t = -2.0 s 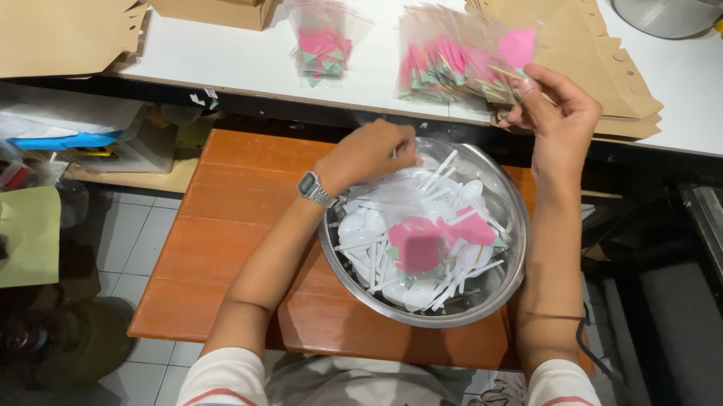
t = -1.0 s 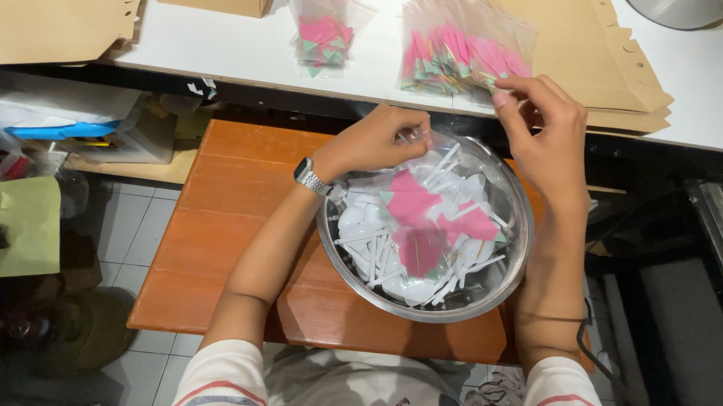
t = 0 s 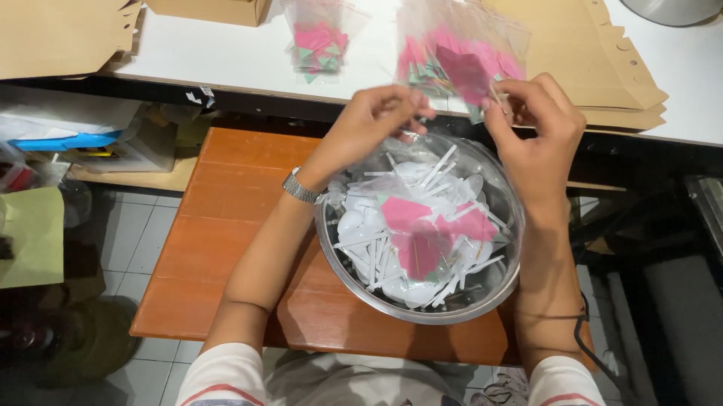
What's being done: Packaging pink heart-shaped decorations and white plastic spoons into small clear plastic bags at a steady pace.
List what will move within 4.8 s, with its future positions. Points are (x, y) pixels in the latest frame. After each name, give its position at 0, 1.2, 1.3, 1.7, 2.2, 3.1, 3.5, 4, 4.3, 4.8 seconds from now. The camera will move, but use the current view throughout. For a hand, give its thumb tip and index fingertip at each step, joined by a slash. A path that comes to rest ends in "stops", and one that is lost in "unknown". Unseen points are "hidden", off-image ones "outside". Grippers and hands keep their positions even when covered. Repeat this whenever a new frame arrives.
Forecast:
clear bag with pink decoration: (463, 71) (417, 101) (419, 100) (441, 75) (434, 104) (405, 129) (432, 93) (479, 78) (602, 55) (498, 61)
left hand: (418, 103)/(429, 109) (394, 68)/(410, 59) (391, 65)/(412, 60) (409, 81)/(392, 60) (434, 105)/(432, 93) (401, 75)/(392, 86) (401, 80)/(384, 51) (405, 78)/(418, 84) (424, 159)/(414, 158) (385, 214)/(384, 179)
right hand: (490, 96)/(492, 93) (444, 135)/(451, 146) (445, 134)/(453, 144) (464, 109)/(473, 110) (439, 126)/(463, 85) (426, 156)/(430, 156) (453, 117)/(458, 107) (498, 90)/(517, 79) (608, 69)/(604, 51) (488, 93)/(480, 72)

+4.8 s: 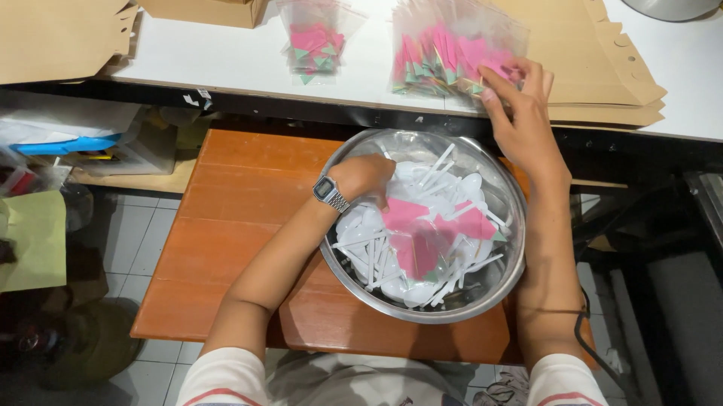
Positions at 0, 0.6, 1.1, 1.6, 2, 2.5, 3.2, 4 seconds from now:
clear bag with pink decoration: (403, 212) (422, 186) (433, 116) (421, 129) (320, 19) (307, 39) stops
clear bag with pink decoration: hidden hidden hidden hidden hidden hidden (434, 166) (425, 145)
left hand: (384, 214)/(384, 178) (409, 170)/(410, 170) (419, 119)/(413, 111) (429, 97)/(435, 90) outside/(291, 1) (423, 124)/(408, 115) (421, 166)/(420, 153) (427, 143)/(436, 131)
right hand: (485, 91)/(477, 70) (485, 87)/(484, 69) (552, 98)/(514, 143) (431, 156)/(439, 130) (429, 152)/(428, 158) (452, 142)/(452, 150) (451, 175)/(454, 161) (436, 159)/(473, 58)

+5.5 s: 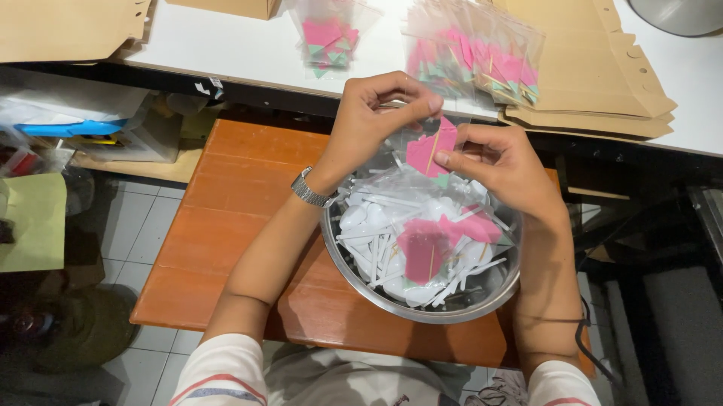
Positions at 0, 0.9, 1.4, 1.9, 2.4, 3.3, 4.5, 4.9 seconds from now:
clear bag with pink decoration: (432, 147) (453, 117) (439, 114) (419, 127) (458, 93) (429, 125) (538, 57) (507, 68)
left hand: (438, 103)/(436, 106) (416, 78)/(383, 60) (447, 108)/(455, 101) (421, 83)/(429, 80) (449, 117)/(458, 89) (405, 68)/(421, 53) (406, 70)/(407, 59) (402, 226)/(406, 178)
right hand: (438, 158)/(437, 159) (454, 132)/(457, 123) (451, 127)/(471, 88) (434, 144)/(441, 149) (442, 131)/(446, 119) (426, 149)/(436, 142) (551, 70)/(567, 60) (501, 87)/(497, 80)

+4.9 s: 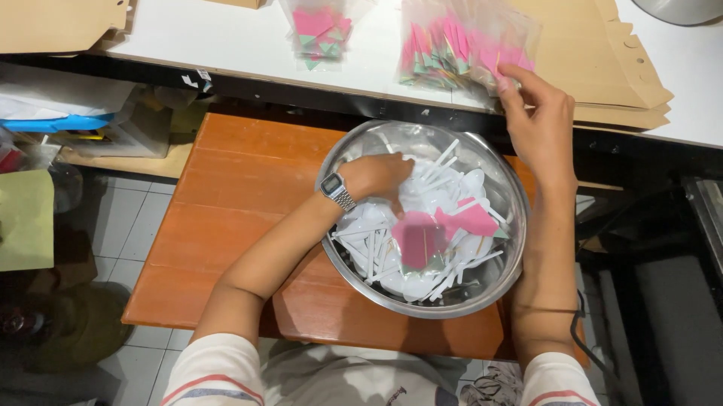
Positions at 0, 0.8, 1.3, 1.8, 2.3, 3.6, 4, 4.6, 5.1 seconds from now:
clear bag with pink decoration: (416, 230) (423, 186) (476, 163) (491, 142) (427, 135) (435, 101) (421, 121) (454, 97) (508, 64)
left hand: (400, 221)/(403, 173) (440, 136)/(430, 128) (423, 167)/(420, 100) (422, 172)/(419, 99) (449, 117)/(446, 112) (435, 102)/(440, 77) (389, 57)/(406, 46) (365, 41)/(365, 6) (407, 183)/(392, 168)
right hand: (501, 80)/(497, 72) (452, 192)/(457, 164) (487, 133)/(480, 136) (506, 106)/(506, 124) (442, 148)/(449, 123) (443, 120)/(452, 98) (437, 141)/(445, 147) (479, 105)/(481, 68) (513, 80)/(510, 80)

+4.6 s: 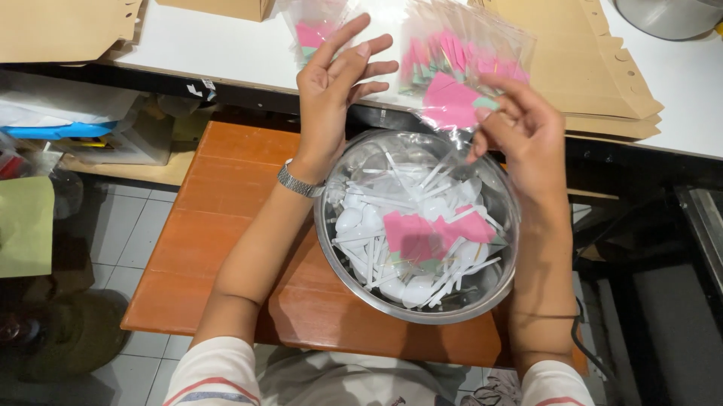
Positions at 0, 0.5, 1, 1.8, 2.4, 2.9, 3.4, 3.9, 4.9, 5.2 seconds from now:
clear bag with pink decoration: (451, 104) (502, 73) stops
clear bag with pink decoration: (401, 228) (400, 225) (398, 194) (438, 110) (420, 114) (411, 126) (427, 98) (427, 70) (400, 97) (466, 41)
left hand: (365, 51)/(365, 18) (405, 189)/(391, 174) (400, 157)/(393, 168) (437, 125)/(443, 118) (405, 75)/(425, 61) (381, 60)/(400, 59) (379, 60)/(364, 42) (436, 107)/(451, 87) (390, 63)/(396, 51) (438, 123)/(445, 85)
right hand: (475, 112)/(476, 77) (508, 89)/(505, 89) (505, 95)/(504, 89) (451, 143)/(453, 135) (442, 160)/(442, 164) (438, 165)/(441, 174) (449, 144)/(451, 148) (435, 144)/(431, 128) (447, 131)/(452, 141) (491, 96)/(490, 109)

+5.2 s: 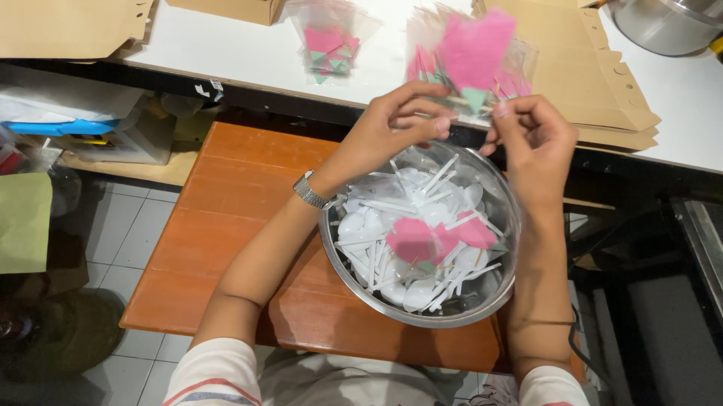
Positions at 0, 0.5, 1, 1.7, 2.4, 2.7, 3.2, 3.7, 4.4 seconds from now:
clear bag with pink decoration: (476, 52) (504, 77) stops
clear bag with pink decoration: (410, 239) (406, 238) (410, 220) (452, 124) (461, 117) (450, 125) (430, 146) (448, 124) (447, 90)
left hand: (445, 131)/(452, 94) (385, 209)/(376, 182) (409, 179)/(409, 169) (399, 70)/(411, 58) (442, 116)/(452, 103) (435, 105)/(447, 95) (411, 80)/(419, 80) (443, 125)/(451, 99) (462, 125)/(466, 109)
right hand: (496, 105)/(495, 118) (534, 85)/(517, 119) (457, 169)/(456, 168) (455, 157)/(459, 152) (458, 149)/(467, 160) (449, 160)/(456, 163) (441, 173)/(439, 175) (452, 151)/(444, 152) (437, 146)/(447, 133)

